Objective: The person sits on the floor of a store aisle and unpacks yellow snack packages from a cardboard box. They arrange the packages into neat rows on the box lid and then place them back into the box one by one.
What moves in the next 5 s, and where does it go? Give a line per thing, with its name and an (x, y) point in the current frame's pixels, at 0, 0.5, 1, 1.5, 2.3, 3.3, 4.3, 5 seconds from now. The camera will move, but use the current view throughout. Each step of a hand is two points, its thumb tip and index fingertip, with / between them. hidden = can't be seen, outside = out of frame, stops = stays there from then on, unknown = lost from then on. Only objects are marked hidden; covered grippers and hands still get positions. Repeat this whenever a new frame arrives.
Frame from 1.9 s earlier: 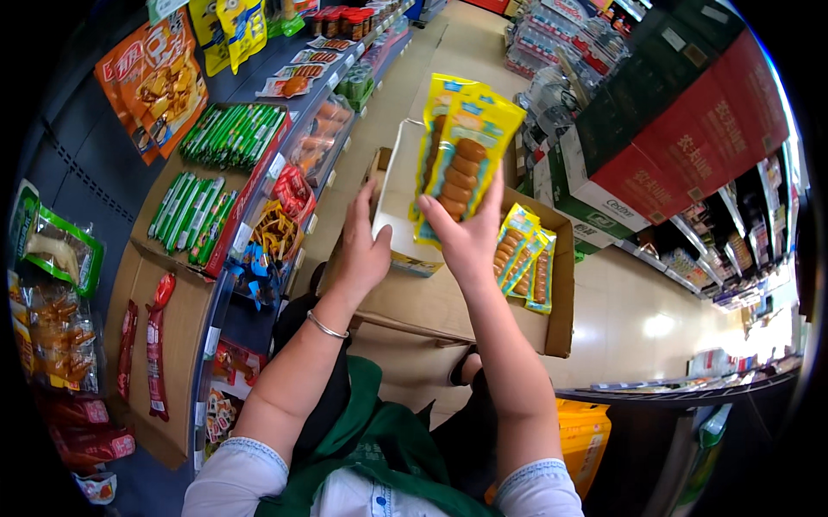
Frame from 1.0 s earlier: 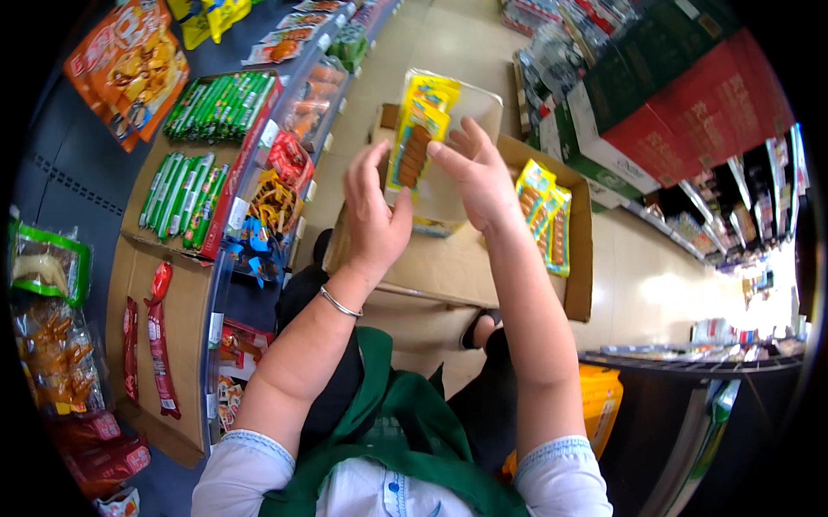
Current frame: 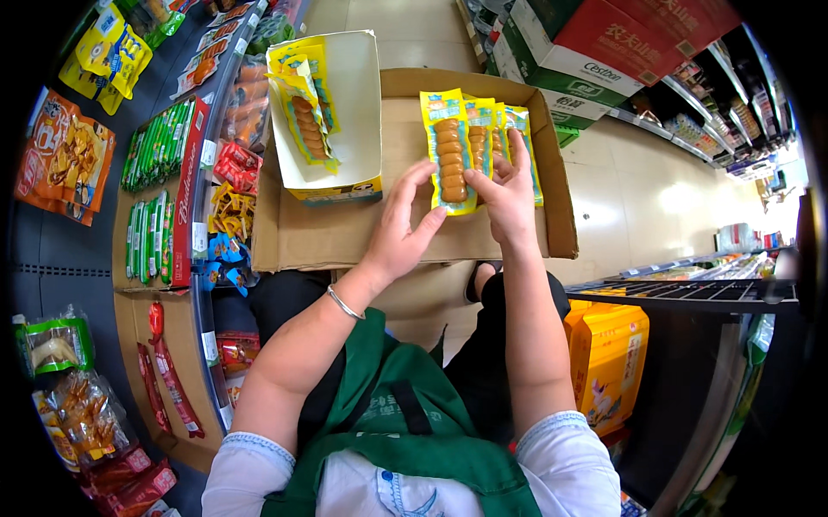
yellow snack pack: (449, 155) (418, 182) (416, 169) (411, 166) (394, 158) (392, 162) (405, 167) (423, 178)
yellow snack pack: (479, 145) (484, 171) (441, 185) (434, 183) (426, 179) (412, 183) (427, 182) (470, 168)
yellow snack pack: hidden (458, 120) (458, 120) (458, 120) (458, 120) (439, 171) (458, 186) (498, 173)
left hand: (443, 210)/(432, 169) (434, 211)/(432, 188) (416, 188)/(437, 182) (428, 202)/(430, 191) (422, 197)/(426, 183) (382, 181)/(426, 179) (427, 197)/(422, 179) (418, 194)/(427, 178)
right hand: (466, 173)/(510, 134) (492, 176)/(485, 160) (450, 202)/(457, 169) (673, 468)/(624, 486) (466, 179)/(475, 190) (444, 235)/(452, 248) (447, 199)/(448, 182) (483, 183)/(481, 168)

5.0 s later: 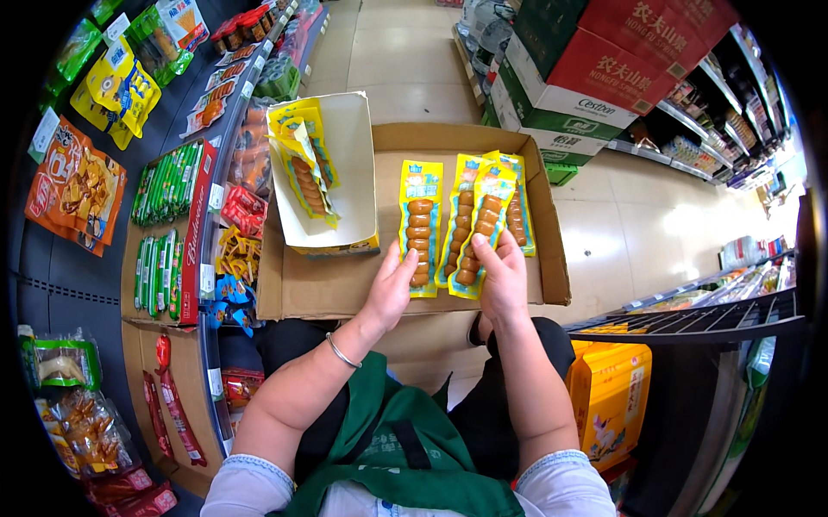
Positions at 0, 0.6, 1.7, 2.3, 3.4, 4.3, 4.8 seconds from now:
yellow snack pack: (419, 230) (405, 215) (423, 229) stops
yellow snack pack: (462, 222) (425, 225) (483, 223) (479, 224) stops
yellow snack pack: (483, 233) (444, 237) (498, 233) (493, 233) stops
left hand: (414, 247)/(423, 230) (411, 247)/(421, 231) (430, 261)/(431, 238) (418, 266)/(427, 240) stops
right hand: (475, 236)/(473, 221) (442, 243)/(445, 225) (504, 229)/(496, 214) (501, 227)/(492, 213) stops

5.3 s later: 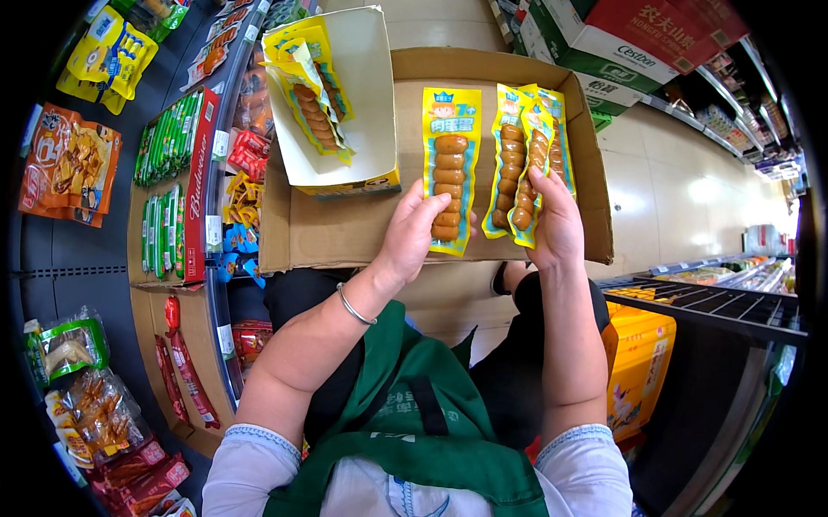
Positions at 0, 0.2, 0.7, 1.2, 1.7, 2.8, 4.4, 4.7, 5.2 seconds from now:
yellow snack pack: (450, 173) (451, 175) (453, 173) (434, 151) (433, 150) (421, 179) hidden hidden hidden
yellow snack pack: (508, 164) (508, 165) (502, 168) (459, 173) (458, 174) (432, 180) hidden hidden hidden
yellow snack pack: (532, 173) (531, 174) (526, 176) (499, 181) (502, 177) (442, 183) (448, 186) stops
yellow snack pack: (512, 96) (512, 96) (512, 96) (512, 96) (512, 96) (512, 96) (537, 155) (521, 153) (522, 149)
left hand: (447, 194)/(457, 179) (448, 195)/(458, 182) (432, 176)/(463, 176) (456, 189)/(460, 173) (455, 190)/(459, 175) (463, 204)/(457, 184) (457, 203)/(453, 181) (459, 203)/(453, 180) (465, 206)/(455, 178)
right hand: (534, 169)/(525, 153) (535, 167)/(526, 153) (527, 173)/(517, 154) (500, 183)/(496, 164) (504, 185)/(505, 161) (515, 164)/(551, 134) (530, 173)/(560, 146) (537, 168)/(534, 154) (540, 171)/(539, 155)

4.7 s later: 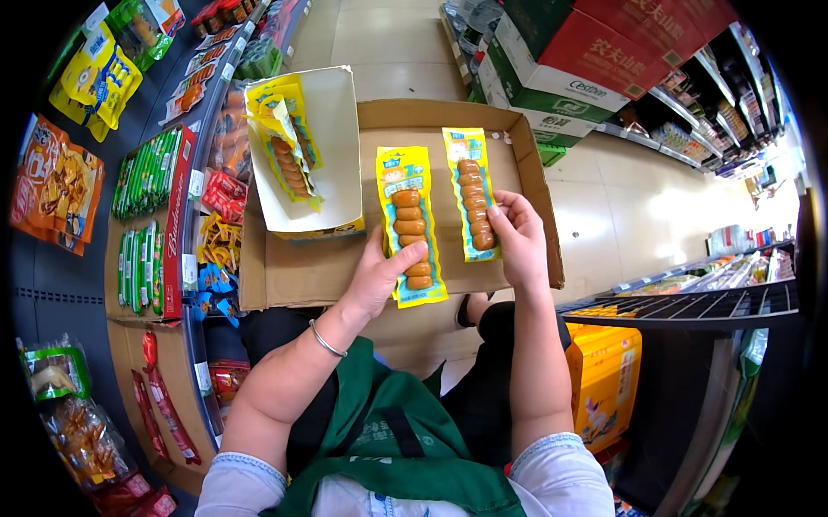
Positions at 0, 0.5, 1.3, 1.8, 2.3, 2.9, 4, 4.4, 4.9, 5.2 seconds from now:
yellow snack pack: hidden hidden hidden (384, 213) (385, 208) (400, 206) (415, 206) (412, 221) (309, 84) (326, 97)
yellow snack pack: hidden hidden hidden (396, 218) (401, 210) (416, 211) (435, 214) (446, 216) (456, 199) (462, 199)
yellow snack pack: (411, 229) (413, 229) (414, 228) (412, 224) (421, 220) (431, 222) (453, 218) (464, 218) (477, 204) (483, 205)
yellow snack pack: hidden hidden hidden (419, 226) (430, 228) (440, 227) (462, 221) (472, 225) (499, 216) (509, 219)
yellow snack pack: (474, 196) (472, 194) (471, 197) (435, 222) (451, 223) (458, 229) (478, 223) (492, 220) (508, 213) (517, 214)
left hand: (419, 244)/(413, 222) (425, 246)/(415, 221) (426, 244)/(413, 220) (403, 226)/(409, 215) (411, 226)/(408, 205) (405, 225)/(415, 207) (412, 227)/(426, 209) (421, 254)/(415, 212) (337, 108)/(320, 78) (328, 105)/(313, 69)
right hand: (490, 208)/(488, 195) (492, 211)/(491, 196) (490, 218)/(488, 201) (452, 234)/(450, 223) (449, 224)/(444, 208) (457, 224)/(447, 205) (475, 220)/(471, 195) (493, 218)/(474, 192) (511, 210)/(490, 183) (518, 213)/(497, 181)

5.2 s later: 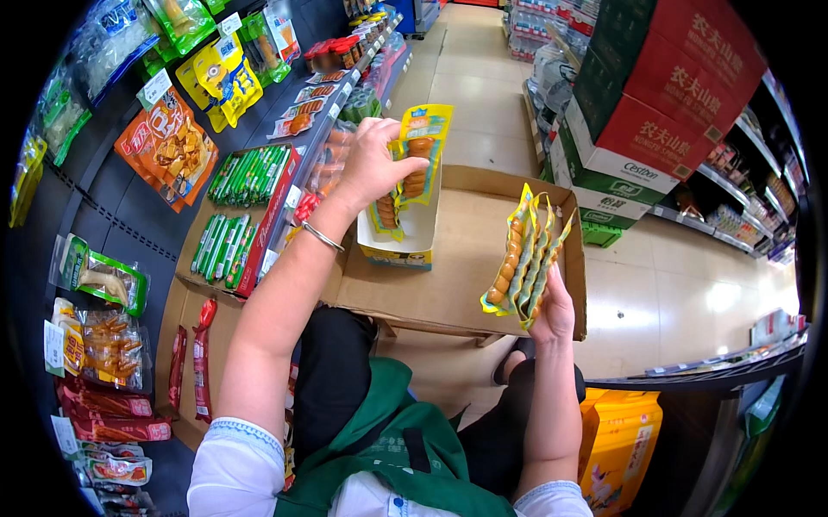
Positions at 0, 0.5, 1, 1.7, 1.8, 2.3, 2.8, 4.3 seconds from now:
yellow snack pack: (419, 155) (413, 157) (421, 186) (422, 183) (421, 177) hidden hidden (419, 185)
yellow snack pack: (510, 252) (498, 258) (495, 260) (494, 261) (493, 259) (492, 256) (462, 197) (417, 178)
yellow snack pack: (525, 258) (515, 259) (512, 260) (511, 259) (510, 258) (512, 259) (515, 250) (503, 256)
yellow snack pack: (537, 264) (528, 262) (524, 263) (524, 263) (523, 263) (523, 262) (528, 262) (518, 263)
yellow snack pack: (549, 266) (541, 267) (539, 268) (538, 267) (537, 267) (537, 266) (540, 269) (530, 267)
left hand: (419, 162)/(412, 133) (421, 150)/(415, 136) (434, 150)/(430, 138) (420, 142)/(423, 137) (419, 140)/(421, 134) (461, 169)/(460, 148) (452, 168)/(457, 146) (413, 159)/(414, 136)
right hand: (551, 268)/(539, 242) (542, 269)/(530, 242) (540, 270)/(528, 242) (537, 271)/(527, 242) (537, 270)/(527, 241) (532, 267)/(525, 239) (538, 264)/(528, 236) (526, 267)/(515, 240)

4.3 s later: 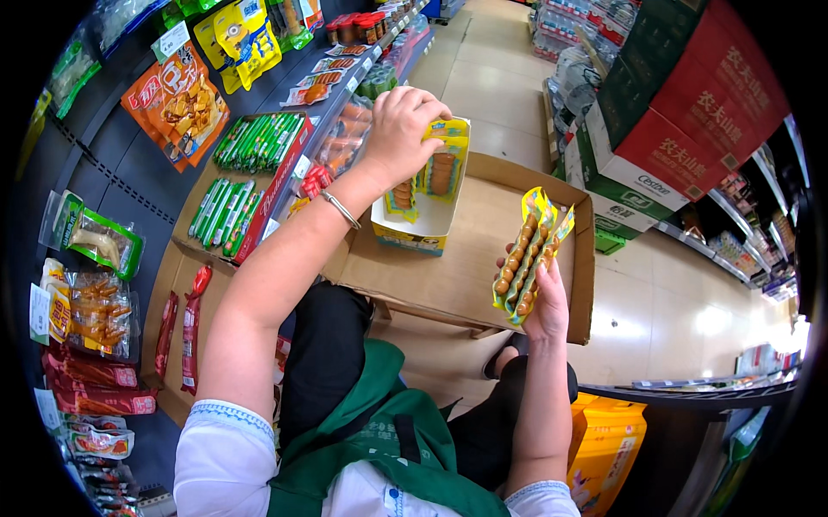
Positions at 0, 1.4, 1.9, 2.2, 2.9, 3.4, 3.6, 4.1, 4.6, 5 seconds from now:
yellow snack pack: (441, 160) (460, 168) hidden hidden hidden hidden hidden hidden hidden hidden
yellow snack pack: (519, 251) (432, 154) (444, 177) (441, 176) (446, 174) (449, 172) hidden hidden hidden hidden
yellow snack pack: (533, 260) (528, 262) (527, 261) (524, 262) (470, 226) (417, 167) (434, 190) stops
yellow snack pack: (545, 266) (546, 273) (543, 272) (541, 271) (531, 272) (526, 272) (525, 272) (522, 269) (519, 268) (509, 270)
left hand: (439, 140)/(444, 117) (431, 115)/(435, 103) (440, 153)/(441, 144) (446, 143)/(452, 129) (477, 185)/(472, 155) (421, 143)/(422, 114) (437, 170)/(439, 153) (461, 212)/(460, 200) (478, 294)/(483, 312) (471, 307)/(481, 312)
right hand: (542, 265)/(532, 236) (539, 274)/(536, 241) (539, 274)/(535, 242) (535, 274)/(531, 243) (532, 266)/(530, 249) (528, 267)/(525, 252) (526, 267)/(523, 252) (529, 260)/(519, 249) (534, 255)/(525, 247) (526, 254)/(518, 248)

